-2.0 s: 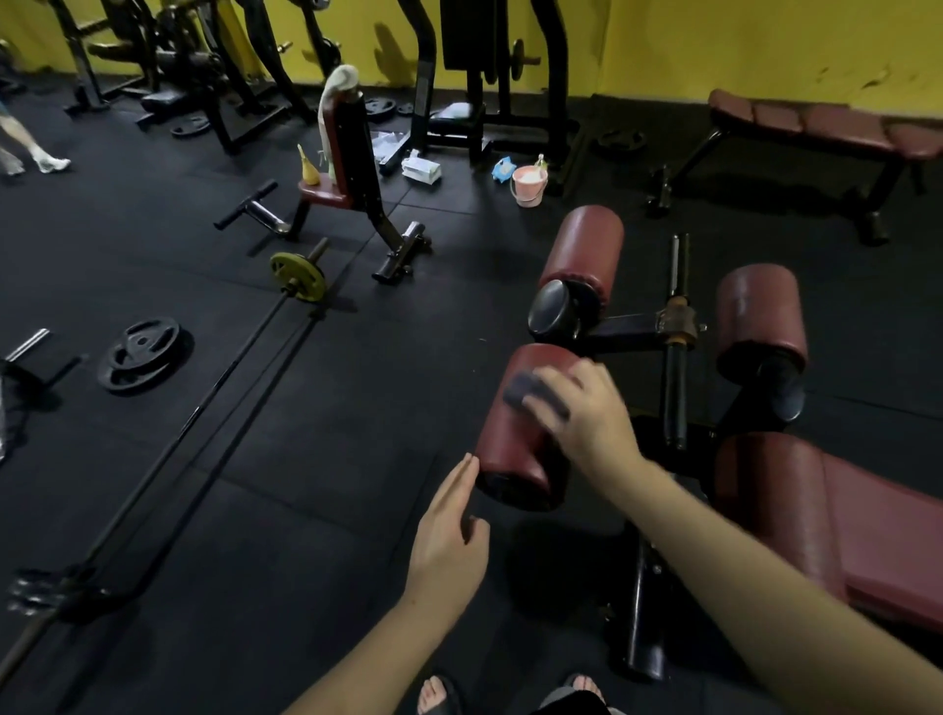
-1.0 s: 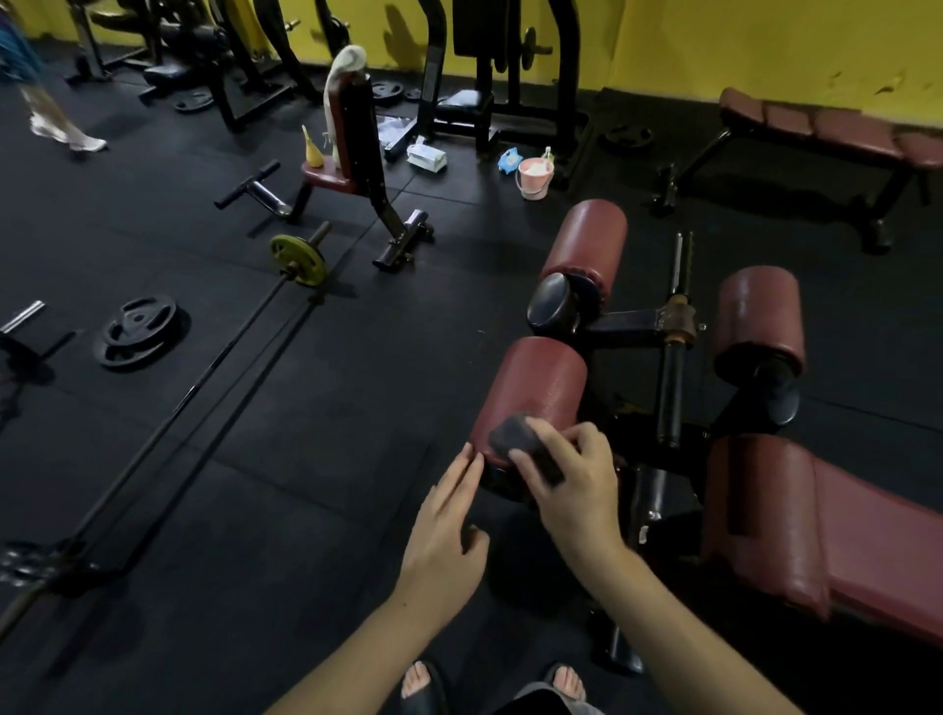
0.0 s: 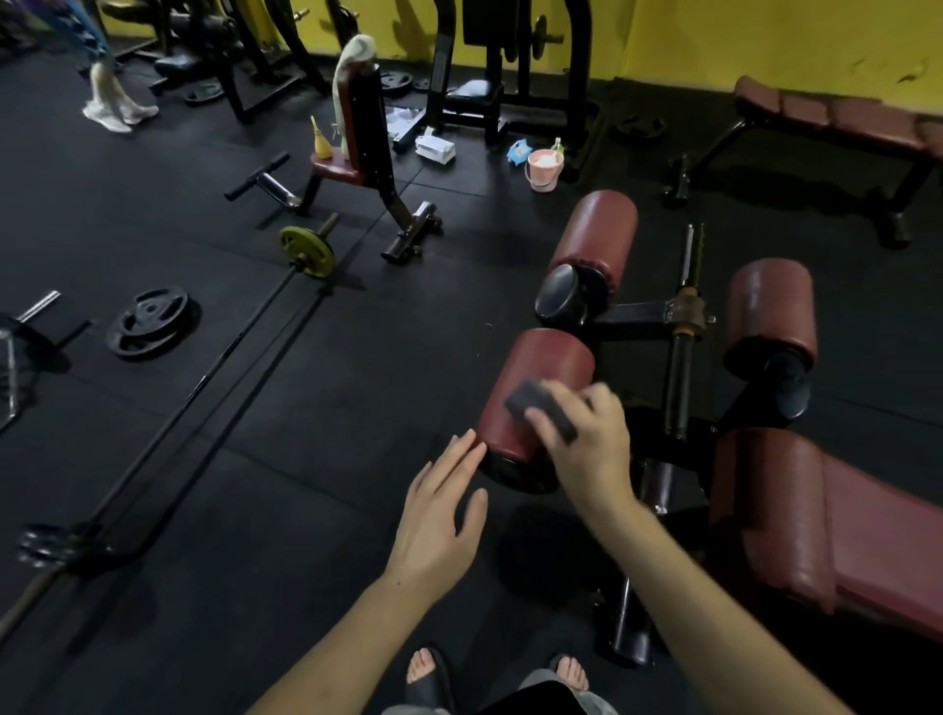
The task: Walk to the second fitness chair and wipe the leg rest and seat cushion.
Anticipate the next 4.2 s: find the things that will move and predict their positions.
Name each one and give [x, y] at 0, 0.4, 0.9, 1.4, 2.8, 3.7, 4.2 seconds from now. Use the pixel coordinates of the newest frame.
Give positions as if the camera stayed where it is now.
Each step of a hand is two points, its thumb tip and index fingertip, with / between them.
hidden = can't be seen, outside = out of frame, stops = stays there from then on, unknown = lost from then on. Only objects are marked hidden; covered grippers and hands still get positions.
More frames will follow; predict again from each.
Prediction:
dark gray cleaning cloth: [538, 402] [561, 331] [566, 330] [542, 391] [592, 325] [584, 228] [592, 219]
left hand: [477, 488]/[478, 439] [487, 489]/[479, 436] [487, 486]/[479, 437] [489, 488]/[480, 434] [516, 328]/[529, 311] [570, 259]/[562, 247] [576, 257]/[569, 243]
right hand: [535, 409]/[548, 382] [558, 332]/[569, 314] [564, 332]/[578, 316] [544, 393]/[557, 371] [586, 332]/[604, 305] [585, 220]/[596, 216] [594, 214]/[603, 210]

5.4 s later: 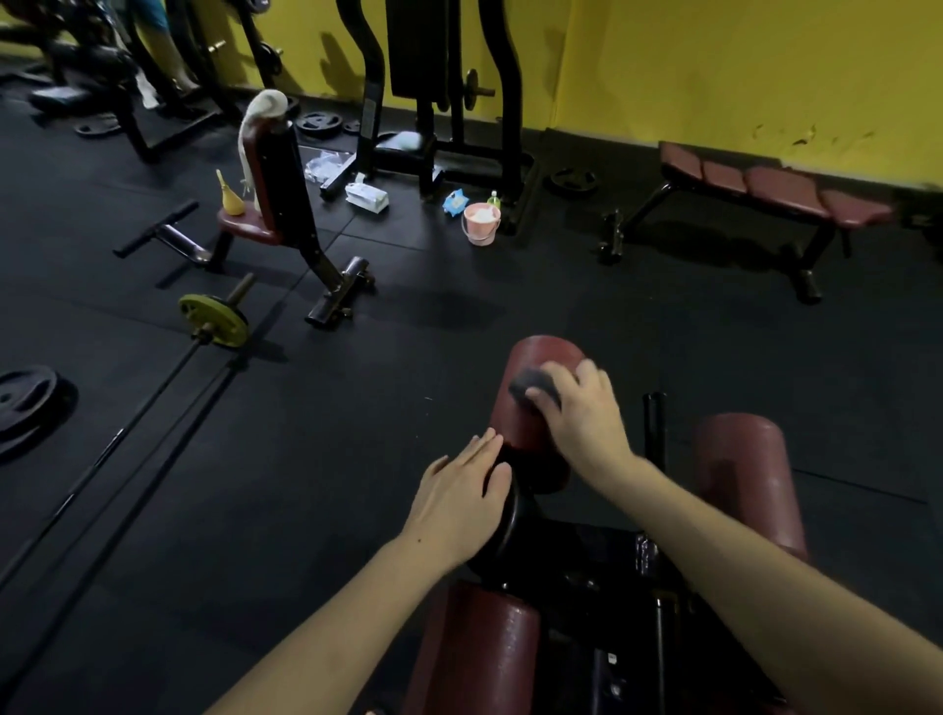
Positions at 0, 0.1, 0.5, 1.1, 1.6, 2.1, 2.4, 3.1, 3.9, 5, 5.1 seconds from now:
dark gray cleaning cloth: [535, 388] [529, 412] [530, 338] [531, 339] [529, 334] [544, 330] [516, 437] [516, 395] [535, 338] [543, 332] [543, 327]
left hand: [502, 461]/[497, 429] [514, 467]/[507, 429] [490, 457]/[481, 433] [498, 465]/[499, 434] [515, 466]/[509, 431] [498, 451]/[493, 431] [499, 459]/[502, 434] [487, 441]/[489, 434] [503, 462]/[508, 436] [484, 462]/[490, 434] [493, 465]/[499, 431]
right hand: [535, 389]/[549, 372] [530, 419]/[541, 396] [530, 335]/[542, 318] [529, 334]/[542, 321] [526, 328]/[538, 315] [544, 325]/[558, 311] [519, 436]/[525, 415] [518, 396]/[524, 375] [536, 333]/[547, 315] [544, 334]/[552, 317] [547, 328]/[557, 313]

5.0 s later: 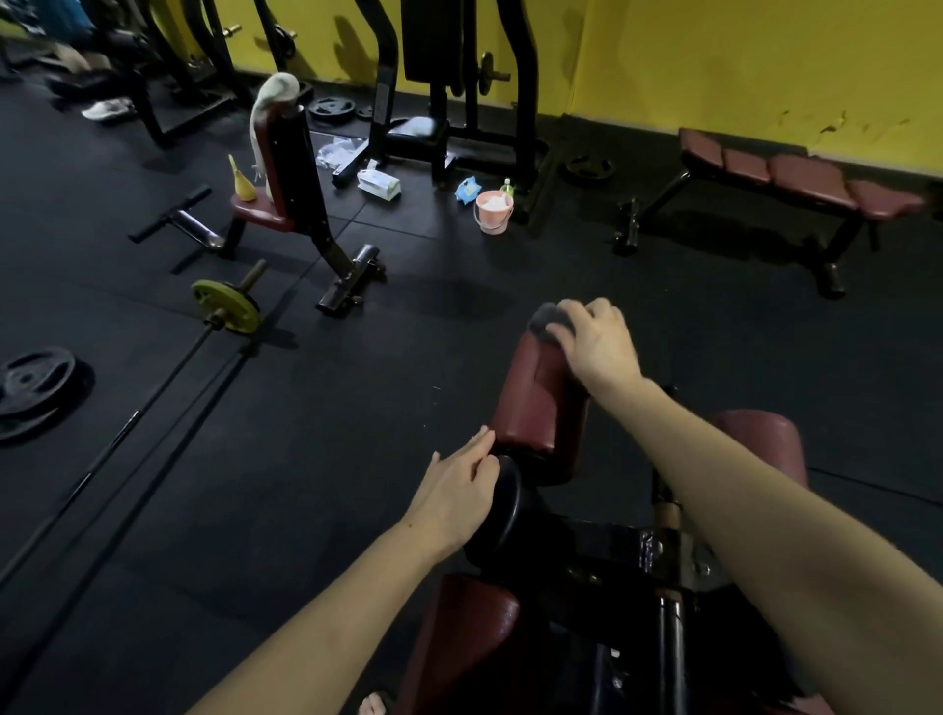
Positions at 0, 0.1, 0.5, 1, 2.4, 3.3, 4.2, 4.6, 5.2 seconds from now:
dark gray cleaning cloth: [551, 323] [552, 318] [540, 391] [618, 435] [780, 431] [774, 412] [788, 484] [801, 502] [799, 515]
left hand: [486, 455]/[493, 426] [495, 458]/[503, 423] [493, 445]/[503, 423] [506, 501]/[517, 458] [815, 611]/[781, 547] [821, 599]/[786, 541] [793, 557]/[749, 526] [810, 564]/[770, 524] [779, 554]/[739, 521]
right hand: [552, 324]/[561, 307] [555, 319]/[566, 303] [539, 393]/[545, 376] [613, 445]/[627, 422] [789, 428]/[784, 411] [785, 410]/[781, 395] [801, 486]/[790, 466] [819, 504]/[804, 484] [809, 521]/[803, 500]

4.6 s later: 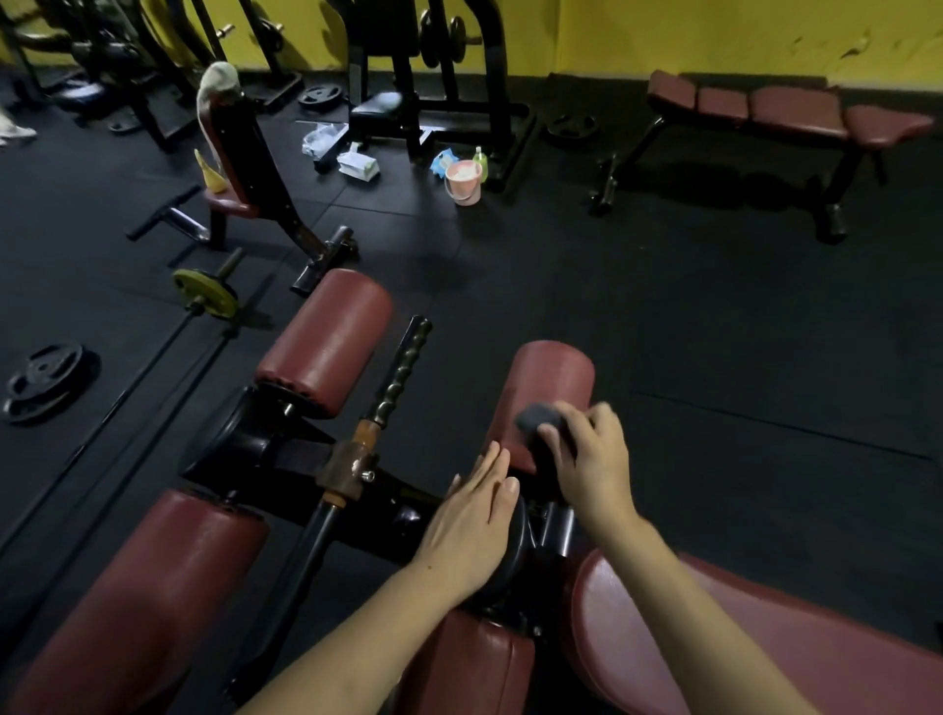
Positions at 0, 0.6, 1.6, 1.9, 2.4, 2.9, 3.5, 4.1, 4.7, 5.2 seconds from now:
dark gray cleaning cloth: [541, 423] [532, 434] [539, 363] [532, 442] [546, 346] [538, 403] [557, 347] stops
left hand: [511, 477]/[506, 445] [493, 470]/[490, 444] [489, 471]/[491, 439] [490, 470]/[490, 442] [496, 473]/[500, 441] [494, 476]/[497, 441] [490, 481]/[493, 437] [486, 482]/[491, 437] [489, 484]/[496, 440] [490, 473]/[491, 438]
right hand: [547, 422]/[556, 407] [532, 438]/[546, 421] [537, 365]/[551, 352] [534, 441]/[544, 425] [548, 348]/[554, 326] [542, 399]/[546, 381] [558, 346]/[565, 332] [558, 342]/[565, 328] [556, 352]/[563, 339] [556, 342]/[564, 329]

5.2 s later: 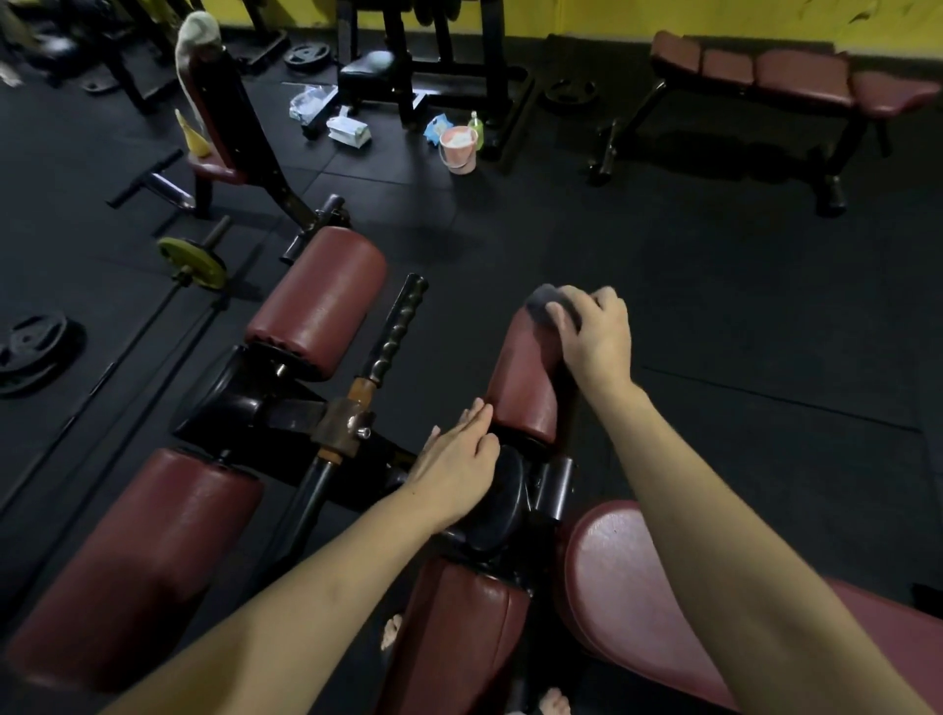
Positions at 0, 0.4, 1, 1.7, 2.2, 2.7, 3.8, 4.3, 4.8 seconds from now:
dark gray cleaning cloth: [550, 305] [542, 349] [543, 348] [556, 315] [559, 352] [525, 418] [565, 334] [576, 521] [715, 679]
left hand: [487, 432]/[487, 399] [500, 446]/[506, 404] [489, 448]/[493, 409] [490, 447]/[498, 408] [508, 460]/[510, 411] [490, 449]/[494, 407] [510, 461]/[508, 408] [529, 496]/[524, 437] [635, 667]/[656, 595]
right hand: [554, 302]/[562, 290] [546, 344]/[553, 327] [545, 344]/[552, 329] [562, 312]/[571, 298] [564, 350]/[568, 334] [534, 419]/[534, 395] [569, 338]/[572, 320] [578, 516]/[579, 493] [723, 670]/[725, 667]

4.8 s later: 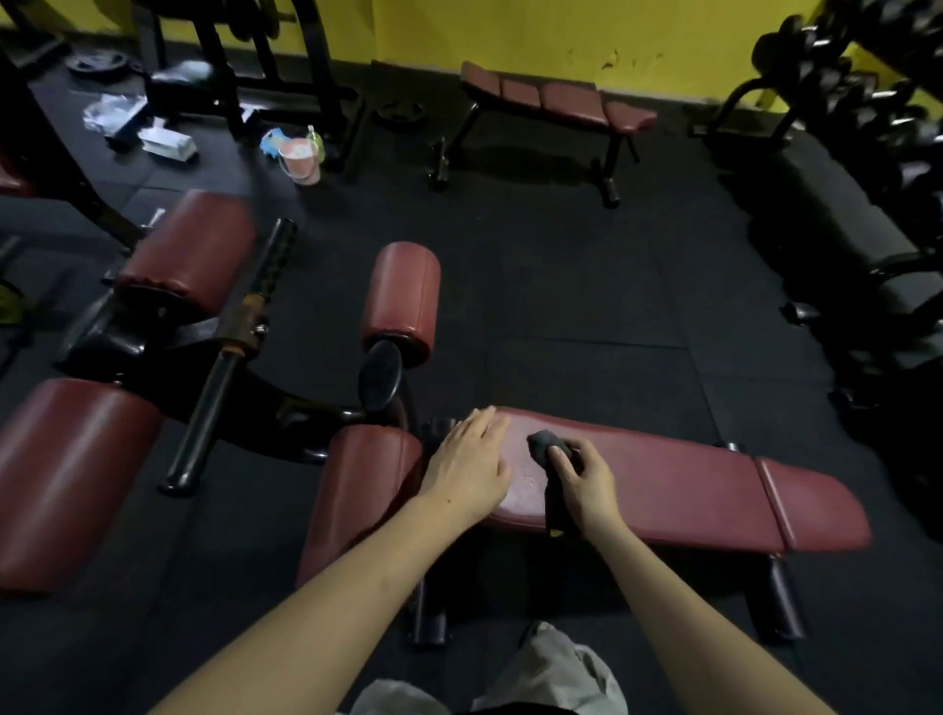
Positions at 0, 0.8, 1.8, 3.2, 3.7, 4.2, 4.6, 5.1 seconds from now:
dark gray cleaning cloth: [551, 460] [492, 411] [526, 423] [474, 452] [479, 471] [510, 469] [549, 458] [555, 433]
left hand: [496, 451]/[503, 406] [481, 475]/[467, 445] [460, 478]/[455, 450] [452, 499]/[448, 470] [455, 505]/[454, 476] [472, 504]/[475, 474] [481, 489]/[483, 465] [504, 453]/[500, 433]
right hand: [555, 451]/[556, 451] [493, 413]/[498, 404] [532, 424]/[531, 412] [484, 455]/[479, 442] [482, 481]/[484, 468] [510, 479]/[514, 466] [545, 464]/[553, 459] [554, 437]/[560, 432]

